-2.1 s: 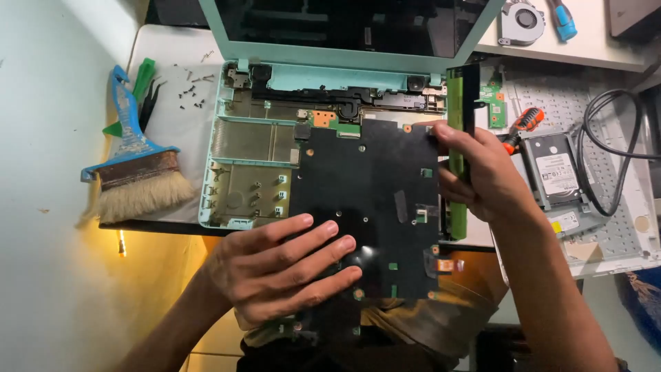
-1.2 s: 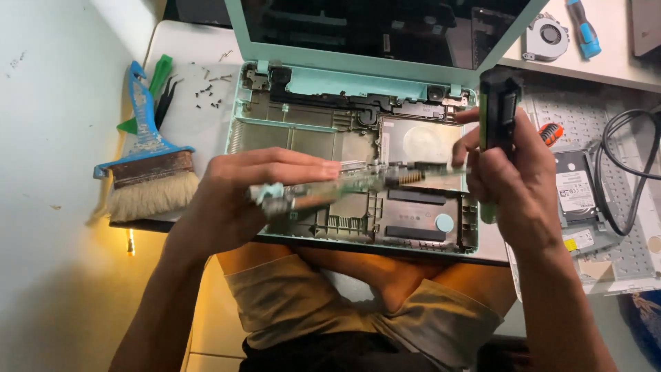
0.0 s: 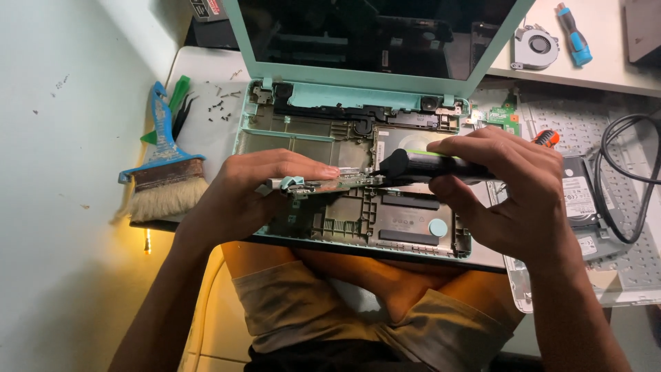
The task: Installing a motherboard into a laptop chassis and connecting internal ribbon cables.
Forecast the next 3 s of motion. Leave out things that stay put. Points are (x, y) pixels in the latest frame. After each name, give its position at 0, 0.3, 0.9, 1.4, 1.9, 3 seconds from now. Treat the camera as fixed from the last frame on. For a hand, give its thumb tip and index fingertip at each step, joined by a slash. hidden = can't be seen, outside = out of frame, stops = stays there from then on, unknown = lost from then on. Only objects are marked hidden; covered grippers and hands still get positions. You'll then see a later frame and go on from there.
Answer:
black laptop motherboard: (346, 184) (347, 183) (337, 165) (329, 175) (316, 191) (259, 167)
long green and black battery pack: (439, 166) (441, 167) (449, 146) (439, 144) (409, 138) (331, 98)
left hand: (292, 205)/(324, 178) (309, 199)/(326, 174) (321, 189)/(320, 179) (314, 193)/(308, 187) (295, 204)/(292, 199) (219, 148)/(238, 122)
right hand: (430, 185)/(437, 155) (409, 198)/(432, 152) (413, 154)/(427, 135) (403, 159)/(418, 141) (387, 153)/(407, 149) (290, 97)/(302, 104)

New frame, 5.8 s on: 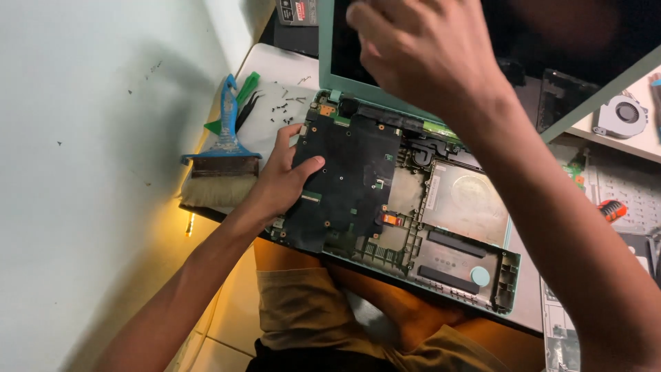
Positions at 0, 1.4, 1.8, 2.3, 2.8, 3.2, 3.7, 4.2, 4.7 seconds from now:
black laptop motherboard: (339, 181) (338, 171) (334, 204) (335, 245) (330, 242) stops
long green and black battery pack: (418, 124) (428, 121) (412, 153) (399, 198) (312, 168) stops
left hand: (316, 165)/(308, 128) (312, 152)/(306, 102) (302, 189)/(309, 138) (303, 227)/(311, 184) (305, 223)/(311, 183) stops
right hand: (364, 35)/(363, 35) (422, 134)/(423, 103) (409, 161)/(414, 146) (390, 192)/(398, 173) (329, 108)/(329, 98) (324, 109)/(335, 98) (325, 102)/(331, 103) (330, 99)/(332, 102) (329, 90)/(338, 93)

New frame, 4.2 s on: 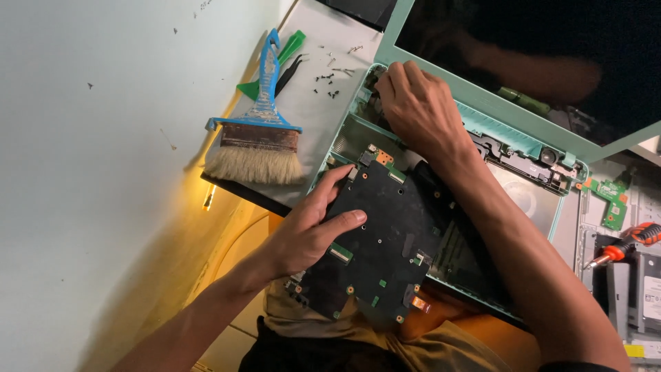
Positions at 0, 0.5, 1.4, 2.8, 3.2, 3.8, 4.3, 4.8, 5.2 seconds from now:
black laptop motherboard: (377, 240) (376, 237) (375, 241) (400, 168) (397, 168) (390, 169) (389, 168) (397, 162) (396, 162)
long green and black battery pack: (444, 191) (444, 191) (496, 221) (492, 109) (468, 112) (491, 137) stops
left hand: (358, 219)/(362, 171) (358, 217)/(361, 171) (350, 219)/(361, 172) (370, 145)/(377, 89) (369, 146)/(378, 93) (365, 143)/(378, 100) (366, 141)/(380, 107) (376, 134)/(383, 95) (376, 135)/(385, 99)
right hand: (391, 80)/(393, 82) (392, 68)/(401, 74) (494, 243)/(495, 216) (442, 104)/(454, 102) (437, 110)/(444, 103) (534, 144)/(529, 135) (519, 155)/(519, 144) (472, 155)/(476, 144) (483, 152)/(482, 148)

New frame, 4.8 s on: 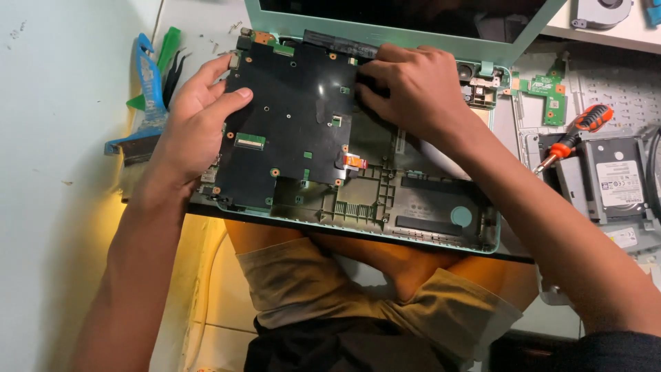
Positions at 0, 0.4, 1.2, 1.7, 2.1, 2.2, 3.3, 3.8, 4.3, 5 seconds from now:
black laptop motherboard: (286, 118) (286, 119) (288, 126) (290, 126) (291, 126) (291, 125) (290, 135) (283, 135) (270, 119) (279, 125)
long green and black battery pack: (377, 53) (377, 54) (362, 57) (364, 56) (365, 57) (367, 57) (363, 62) (380, 62) stops
left hand: (241, 97)/(244, 57) (244, 98)/(248, 59) (257, 107)/(239, 73) (268, 95)/(238, 88) (274, 86)/(238, 88) (277, 86)/(239, 90) (236, 112)/(239, 86) (234, 98)/(233, 87) (238, 108)/(226, 82) (246, 109)/(234, 82)
right hand: (366, 83)/(366, 70) (375, 75)/(373, 72) (376, 72)/(367, 49) (376, 73)/(367, 49) (375, 73)/(367, 51) (374, 73)/(367, 50) (373, 77)/(362, 55) (329, 106)/(354, 75) (357, 101)/(357, 69) (391, 79)/(389, 57)

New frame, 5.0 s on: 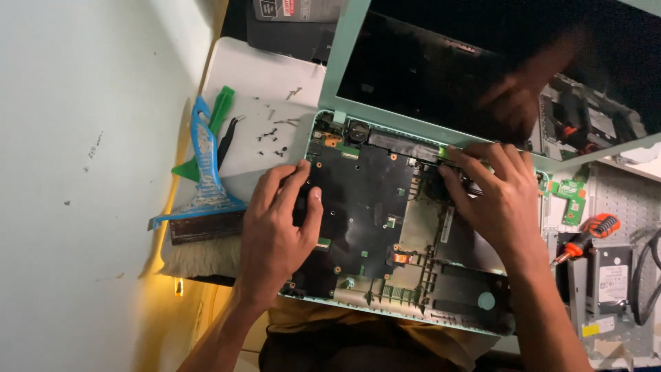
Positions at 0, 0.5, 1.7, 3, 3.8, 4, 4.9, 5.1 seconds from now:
long green and black battery pack: (439, 151) (437, 155) (432, 157) (434, 158) (428, 157) (427, 157) (440, 162) (440, 162)
left hand: (316, 193)/(308, 165) (330, 183)/(310, 148) (312, 180)/(310, 148) (312, 190)/(301, 163) (402, 229)/(373, 165) (404, 233)/(372, 164) (377, 288)/(385, 228) (363, 278)/(383, 241)
right hand: (447, 167)/(450, 149) (484, 174)/(492, 171) (500, 175)/(502, 174) (479, 180)/(473, 164) (476, 177)/(462, 163) (474, 179)/(461, 162) (396, 276)/(396, 258) (402, 277)/(402, 270)

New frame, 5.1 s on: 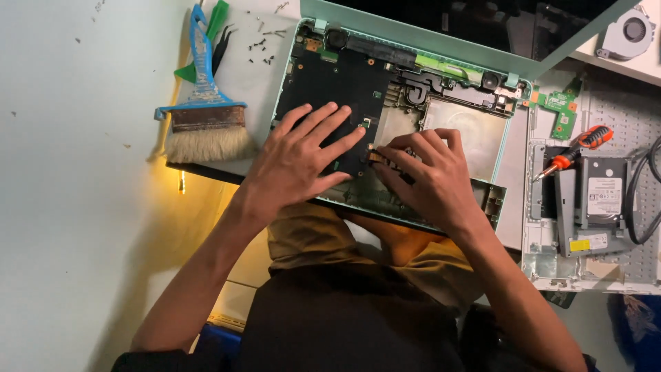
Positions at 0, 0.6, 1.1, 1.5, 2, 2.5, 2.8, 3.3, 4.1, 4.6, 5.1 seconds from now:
black laptop motherboard: (330, 112) (331, 116) (333, 112) (336, 108) (341, 112) (346, 114) (337, 114) (336, 113) (327, 109) stops
left hand: (346, 175)/(362, 129) (346, 171)/(344, 153) (303, 178)/(305, 146) (295, 181)/(280, 159) (278, 189)/(266, 163) (271, 150)/(264, 150) (266, 153)/(259, 153) (261, 164)/(263, 155) (286, 119)/(299, 95) (293, 111)/(282, 73) (296, 172)/(284, 99)
right hand: (378, 161)/(378, 150) (376, 165)/(380, 150) (374, 162)/(367, 150) (385, 164)/(368, 153) (392, 165)/(374, 158) (392, 169)/(373, 159) (382, 169)/(364, 162) (383, 174)/(357, 161) (330, 170)/(305, 160) (333, 171)/(303, 165) (337, 178)/(301, 164)

